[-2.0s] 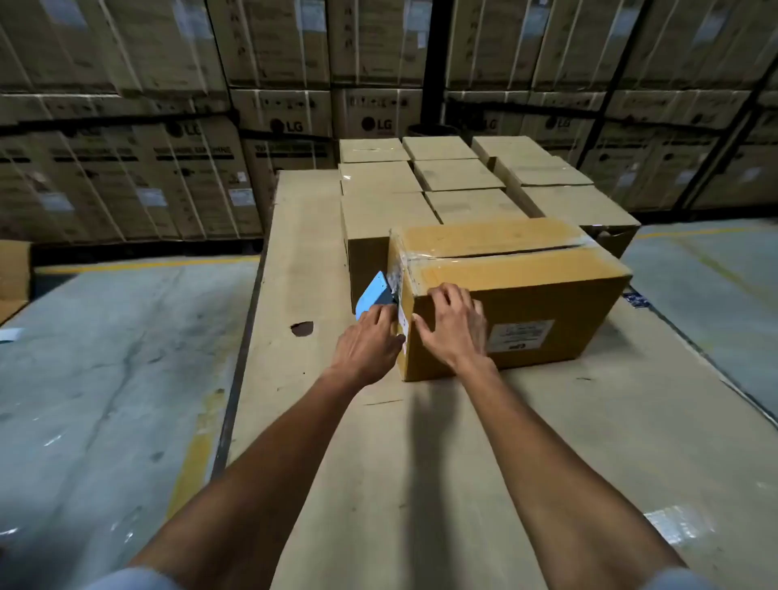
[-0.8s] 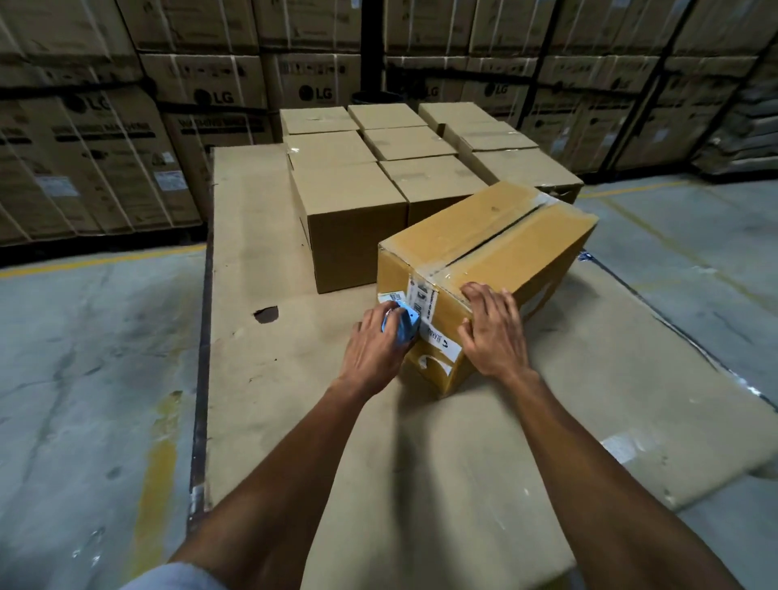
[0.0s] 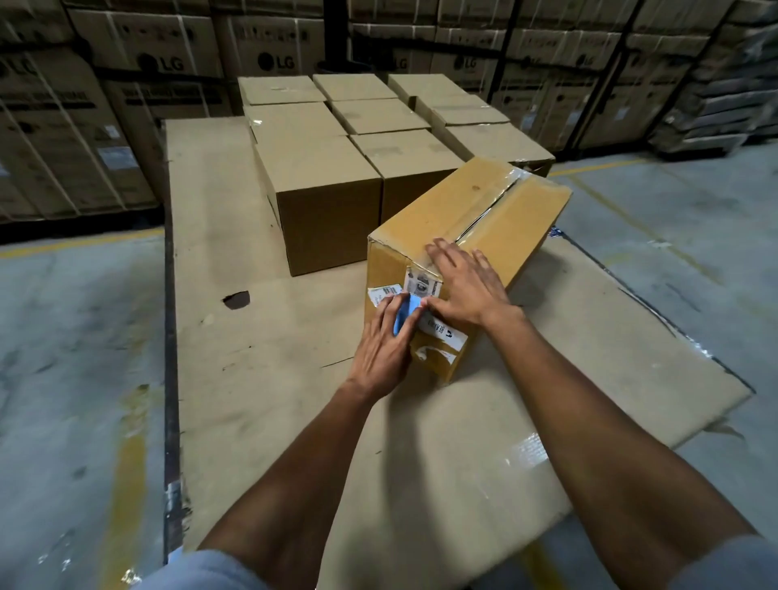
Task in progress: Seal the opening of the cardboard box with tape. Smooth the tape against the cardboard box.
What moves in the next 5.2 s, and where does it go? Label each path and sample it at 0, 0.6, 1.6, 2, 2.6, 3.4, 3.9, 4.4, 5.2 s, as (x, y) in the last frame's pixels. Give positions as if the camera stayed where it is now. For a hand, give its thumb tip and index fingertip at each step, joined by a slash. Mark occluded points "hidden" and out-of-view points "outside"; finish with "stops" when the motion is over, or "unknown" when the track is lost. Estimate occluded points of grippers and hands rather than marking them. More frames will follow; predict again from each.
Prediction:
blue tape dispenser with clear tape: (407, 316) (402, 319) (401, 320) (401, 322) (407, 316) (395, 326) (380, 323) (355, 330) (319, 364)
left hand: (403, 354)/(415, 299) (403, 357)/(414, 300) (402, 362)/(412, 307) (400, 365)/(410, 308) (412, 348)/(413, 304) (396, 354)/(398, 318) (387, 347)/(381, 305) (351, 336)/(352, 302) (332, 399)/(317, 348)
right hand: (420, 300)/(429, 241) (422, 302)/(427, 244) (419, 309)/(428, 241) (418, 311)/(426, 242) (420, 308)/(425, 242) (413, 311)/(421, 238) (391, 326)/(367, 268) (366, 315)/(352, 285) (328, 344)/(346, 348)

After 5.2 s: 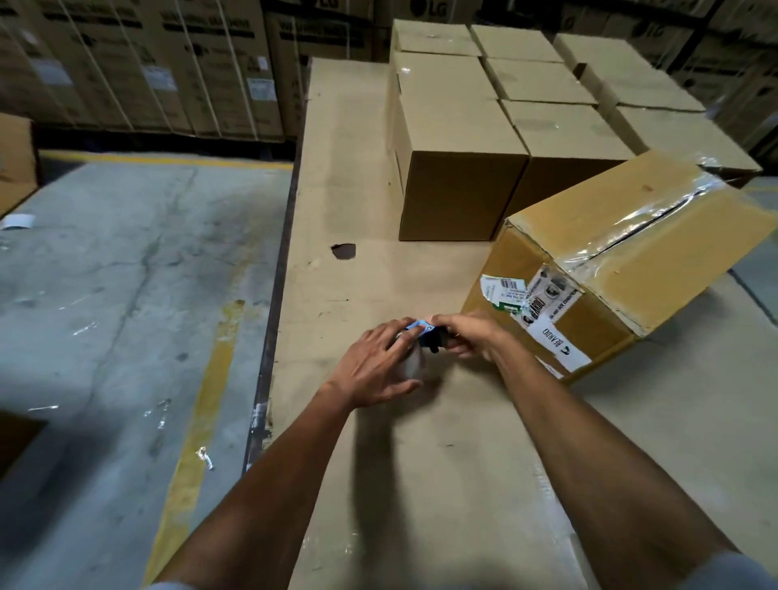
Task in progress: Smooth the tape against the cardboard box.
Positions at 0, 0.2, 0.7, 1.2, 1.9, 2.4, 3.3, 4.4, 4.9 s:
yellow-brown cardboard box with labels: (614, 262) (614, 262) (614, 262) (614, 262) (611, 269) (611, 282) stops
blue tape dispenser with clear tape: (419, 342) (408, 348) (408, 329) (399, 333) (390, 335) stops
left hand: (421, 379)/(418, 324) (403, 374)/(402, 335) (403, 343)/(403, 312) (394, 337)/(395, 312) (548, 277)/(560, 233) (577, 307)/(578, 283) (569, 324)/(602, 281) (588, 313)/(608, 287) (594, 311)/(608, 288)
right hand: (429, 323)/(447, 333) (420, 335)/(433, 357) (447, 313)/(434, 342) (441, 312)/(424, 333) (584, 277)/(609, 257) (628, 331)/(638, 307) (588, 331)/(627, 287) (603, 318)/(619, 292) (612, 315)/(619, 293)

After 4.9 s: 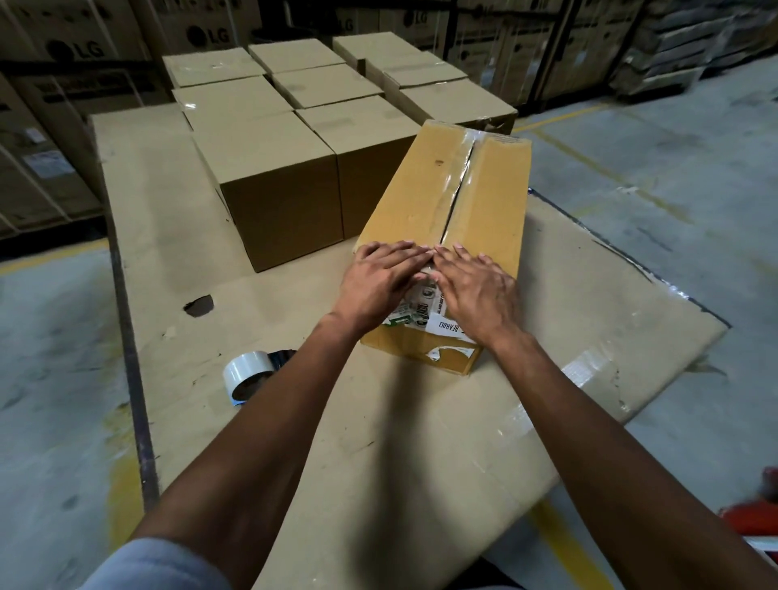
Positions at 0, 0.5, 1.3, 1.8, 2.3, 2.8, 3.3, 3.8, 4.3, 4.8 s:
left hand: (423, 272)/(428, 248) (422, 282)/(426, 246) (419, 275)/(425, 247) (423, 274)/(426, 247) (422, 290)/(423, 247) (423, 294)/(426, 245) (427, 288)/(430, 248) (407, 289)/(419, 259) (421, 285)/(427, 248) (425, 289)/(421, 250)
right hand: (435, 270)/(438, 249) (432, 283)/(440, 247) (433, 277)/(441, 248) (439, 273)/(440, 246) (432, 288)/(441, 247) (430, 294)/(446, 238) (439, 289)/(440, 250) (446, 300)/(442, 263) (439, 285)/(442, 243) (442, 281)/(437, 247)

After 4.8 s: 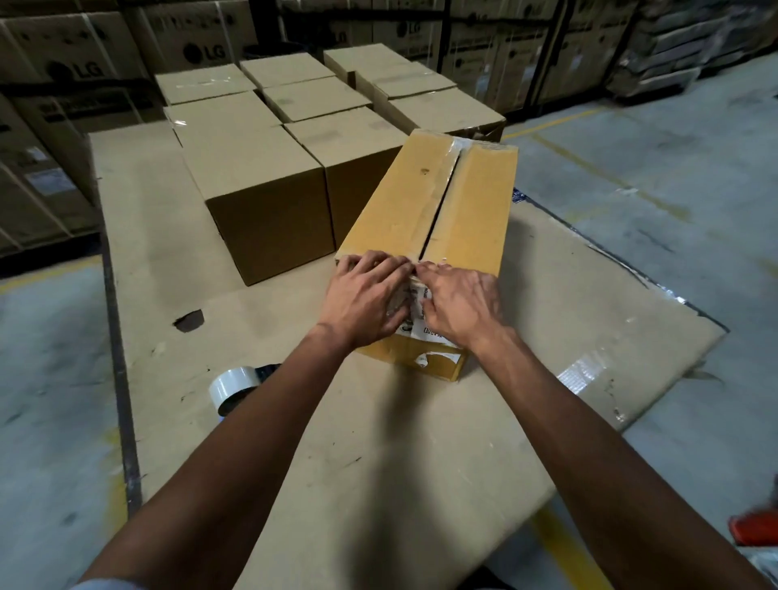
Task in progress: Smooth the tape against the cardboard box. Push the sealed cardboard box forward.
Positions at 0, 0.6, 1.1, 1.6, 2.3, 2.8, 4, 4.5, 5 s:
yellow-brown cardboard box with labels: (428, 249) (430, 249) (432, 249) (432, 249) (428, 247) (418, 241) (395, 228) (386, 221) (395, 215)
left hand: (408, 302)/(404, 263) (404, 281)/(409, 256) (405, 285)/(408, 253) (399, 303)/(406, 255) (378, 297)/(396, 245) (460, 262)/(438, 233) (368, 295)/(382, 222) (350, 284)/(371, 210) (354, 301)/(363, 248)
right hand: (423, 294)/(419, 259) (413, 280)/(421, 255) (416, 283)/(422, 248) (418, 312)/(423, 251) (414, 298)/(430, 245) (456, 276)/(444, 234) (460, 248)/(453, 184) (452, 236)/(440, 177) (420, 260)/(407, 221)

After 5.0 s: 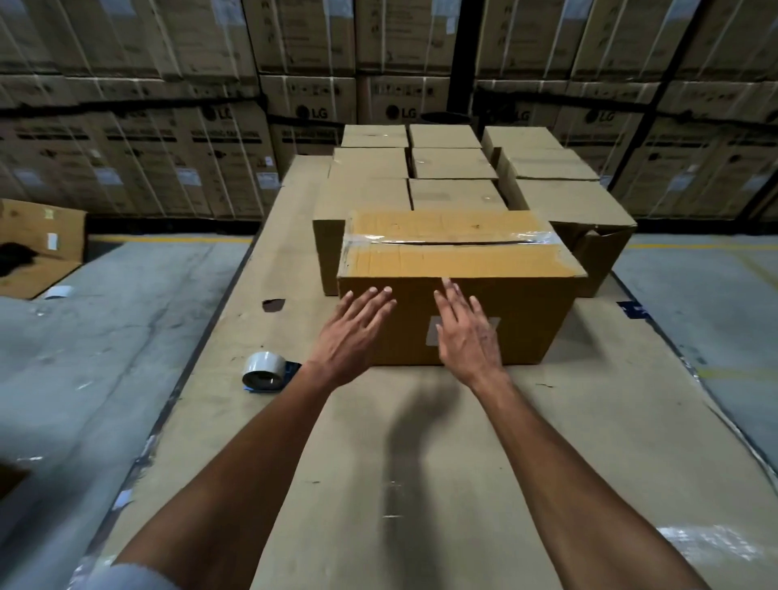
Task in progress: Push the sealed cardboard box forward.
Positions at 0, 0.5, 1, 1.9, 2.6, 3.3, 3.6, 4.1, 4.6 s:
blue tape dispenser with clear tape: (270, 372) (270, 372) (283, 373) (284, 373) (285, 371) (277, 369) (280, 369) (285, 358) (288, 326)
left hand: (365, 338)/(390, 297) (274, 375)/(283, 345) (268, 369)/(270, 349) (279, 368)/(270, 354) (276, 361)/(269, 344) (263, 355)/(266, 336) (271, 359)/(270, 337) (277, 350)/(274, 327) (284, 319)/(281, 298)
right hand: (444, 329)/(443, 289) (329, 372)/(335, 359) (302, 372)/(310, 381) (309, 376)/(304, 375) (309, 381)/(304, 377) (315, 377)/(312, 373) (325, 376)/(317, 375) (309, 365)/(317, 364) (309, 330)/(313, 326)

